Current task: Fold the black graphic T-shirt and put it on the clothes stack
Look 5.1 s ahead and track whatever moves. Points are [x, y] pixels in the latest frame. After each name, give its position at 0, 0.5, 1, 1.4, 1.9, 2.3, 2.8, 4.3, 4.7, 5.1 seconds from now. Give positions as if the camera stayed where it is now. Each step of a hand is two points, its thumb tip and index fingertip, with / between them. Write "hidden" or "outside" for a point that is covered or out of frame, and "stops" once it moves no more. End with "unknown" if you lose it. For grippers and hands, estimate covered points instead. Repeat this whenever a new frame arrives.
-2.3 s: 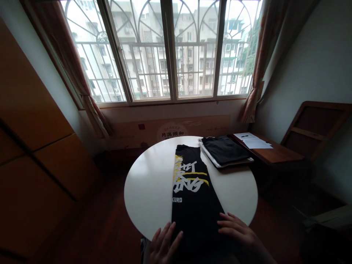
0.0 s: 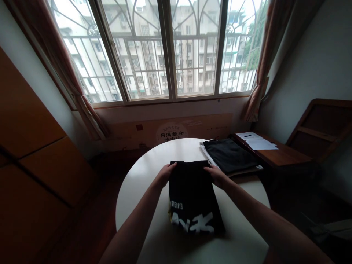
black graphic T-shirt: [194, 198] [194, 192] [193, 192] [194, 191] [193, 193] [191, 191] [191, 189] [186, 181] [187, 186] [191, 193]
left hand: [179, 162]/[180, 167] [179, 163]/[177, 164] [180, 195]/[175, 181] [182, 203]/[185, 189] [174, 207]/[177, 199] [170, 210]/[173, 200] [173, 197]/[173, 188] [177, 178]/[174, 170] [174, 173]/[173, 168] [179, 179]/[174, 171]
right hand: [203, 168]/[201, 167] [198, 165]/[197, 163] [194, 163]/[197, 157] [188, 161]/[192, 161] [184, 168]/[182, 159] [182, 161]/[178, 157] [194, 161]/[191, 155] [185, 189]/[182, 176] [191, 180]/[189, 168] [191, 183]/[190, 174]

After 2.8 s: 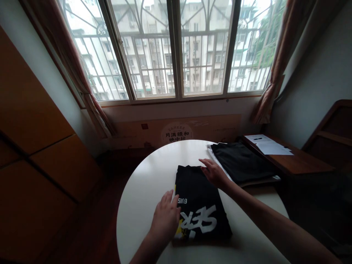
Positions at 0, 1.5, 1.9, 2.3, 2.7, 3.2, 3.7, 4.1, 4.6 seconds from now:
black graphic T-shirt: [200, 202] [193, 189] [194, 196] [198, 204] stops
left hand: [178, 208]/[178, 196] [183, 185]/[180, 175] [180, 178]/[178, 172] [184, 185]/[179, 176] [180, 181]/[174, 175] [175, 179]/[174, 170] [180, 180]/[176, 174] [173, 177]/[177, 171] [175, 184]/[176, 183]
right hand: [202, 168]/[198, 161] [192, 198]/[188, 183] [198, 188]/[196, 175] [198, 192]/[196, 180] [199, 191]/[197, 181] [200, 187]/[198, 176] [199, 192]/[196, 181] [210, 189]/[200, 186] [211, 193]/[208, 197]

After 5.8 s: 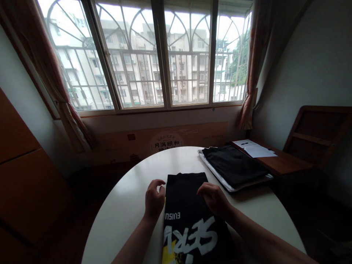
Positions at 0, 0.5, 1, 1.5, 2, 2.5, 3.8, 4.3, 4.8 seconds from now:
black graphic T-shirt: [193, 218] [192, 218] [193, 216] [194, 217] [196, 219] [194, 211] outside [248, 113] [241, 160]
left hand: [162, 187]/[166, 184] [187, 204]/[186, 190] [189, 207]/[187, 191] [182, 261]/[187, 237] outside/[185, 263] [170, 244]/[177, 241] [258, 157]/[249, 158] [237, 109]/[235, 108] [240, 179]/[248, 180]
right hand: [204, 193]/[198, 198] [195, 200]/[193, 187] [194, 202]/[193, 187] [231, 262]/[214, 230] [241, 261]/[221, 243] [230, 225]/[225, 226] unknown

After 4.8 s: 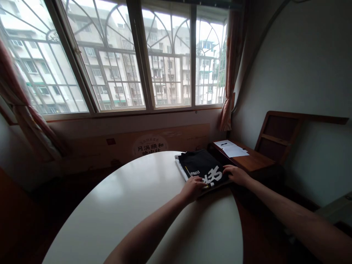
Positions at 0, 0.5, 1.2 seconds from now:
black graphic T-shirt: [206, 169] [202, 171] [201, 174]
left hand: [203, 188]/[209, 188] [194, 213]/[196, 195] [141, 204]/[145, 197]
right hand: [230, 176]/[223, 175] [209, 169]/[205, 162] [167, 192]/[167, 181]

